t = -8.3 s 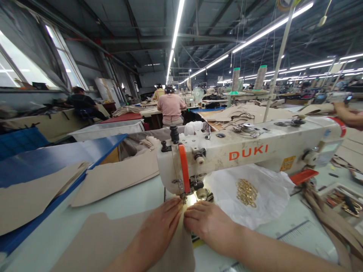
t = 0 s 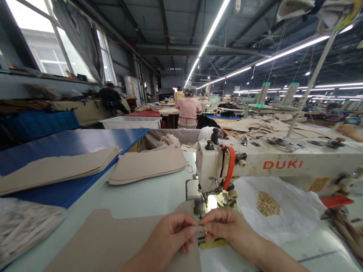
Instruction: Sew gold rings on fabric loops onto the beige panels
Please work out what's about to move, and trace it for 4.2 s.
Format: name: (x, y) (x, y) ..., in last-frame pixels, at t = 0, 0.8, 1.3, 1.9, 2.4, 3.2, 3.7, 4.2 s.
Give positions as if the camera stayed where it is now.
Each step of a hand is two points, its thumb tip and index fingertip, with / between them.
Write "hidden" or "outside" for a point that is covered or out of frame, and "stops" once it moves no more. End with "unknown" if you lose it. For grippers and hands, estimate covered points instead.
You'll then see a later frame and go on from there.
beige fabric panel: (128, 243) (128, 243) (128, 243) (128, 243) (128, 243) (127, 246) (131, 256) (137, 258)
gold ring: (205, 229) (197, 232) (192, 234) (193, 224) (189, 225) (192, 220) (189, 222) hidden
short beige fabric loop: (199, 229) (190, 221) (196, 228) (196, 221) (193, 225) (198, 220) (194, 220) (197, 216)
left hand: (201, 228)/(197, 232) (195, 219)/(192, 219) (187, 237)/(188, 233) (192, 229)/(187, 227) (191, 228)/(189, 227) (182, 224)/(188, 217) (188, 226)/(194, 226) (193, 221)/(197, 231)

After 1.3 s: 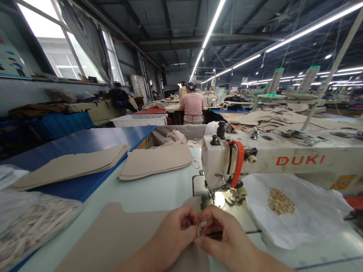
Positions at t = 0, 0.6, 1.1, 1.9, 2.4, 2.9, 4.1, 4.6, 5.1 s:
beige fabric panel: (133, 239) (133, 239) (133, 239) (136, 239) (139, 249) (145, 252) (145, 246) (145, 246) (147, 243)
gold ring: (199, 230) (199, 220) (195, 222) (199, 216) (196, 218) hidden hidden hidden hidden
short beige fabric loop: (202, 224) (202, 218) (200, 221) (204, 216) (201, 216) (204, 212) hidden hidden hidden
left hand: (194, 232)/(195, 228) (199, 225)/(194, 223) (197, 224)/(195, 224) (189, 219)/(194, 212) (195, 222)/(201, 222) (199, 218)/(204, 227) (200, 217)/(205, 225) (201, 216)/(204, 225) (204, 216)/(206, 224)
right hand: (198, 240)/(201, 229) (206, 222)/(209, 227) (202, 226)/(204, 219) (203, 216)/(207, 220) (198, 215)/(205, 221) unknown

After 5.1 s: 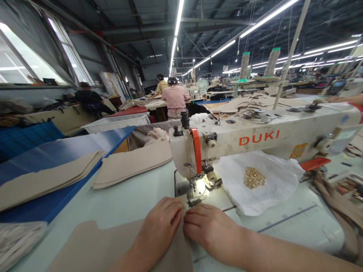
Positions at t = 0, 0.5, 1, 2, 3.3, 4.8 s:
beige fabric panel: (120, 247) (119, 247) (121, 248) (119, 252) (135, 230) (141, 214)
left hand: (181, 207)/(185, 214) (183, 207)/(186, 215) (183, 208)/(186, 214) (183, 207)/(186, 215) (192, 197)/(196, 198) (189, 189)/(196, 190)
right hand: (185, 240)/(189, 237) (186, 238)/(187, 236) (186, 238)/(188, 237) (186, 238)/(187, 235) (195, 214)/(196, 210) (198, 204)/(197, 201)

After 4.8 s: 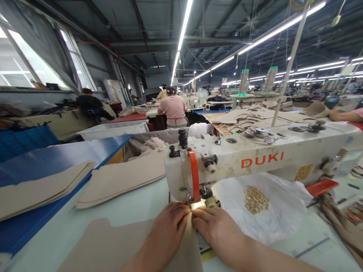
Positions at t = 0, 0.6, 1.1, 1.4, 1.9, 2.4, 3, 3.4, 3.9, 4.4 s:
beige fabric panel: (128, 246) (125, 256) (125, 257) (125, 257) (123, 261) (123, 261) (124, 255) (123, 257) (128, 251) (128, 246)
left hand: (185, 214)/(193, 215) (184, 224)/(193, 214) (185, 224)/(194, 213) (186, 225)/(194, 215) (185, 222)/(193, 214) (185, 222)/(193, 214) (184, 222)/(192, 213) (184, 224)/(194, 214) (186, 223)/(195, 215) (187, 219)/(194, 212)
right hand: (195, 232)/(194, 228) (193, 242)/(194, 240) (194, 232)/(193, 228) (194, 227)/(195, 228) (193, 228)/(192, 226) (193, 230)/(194, 229) (194, 230)/(193, 227) (194, 230)/(192, 227) (193, 238)/(192, 233) (192, 234)/(191, 229)

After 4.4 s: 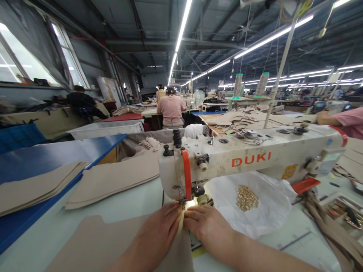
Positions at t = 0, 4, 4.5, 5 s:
beige fabric panel: (119, 245) outside outside (128, 263)

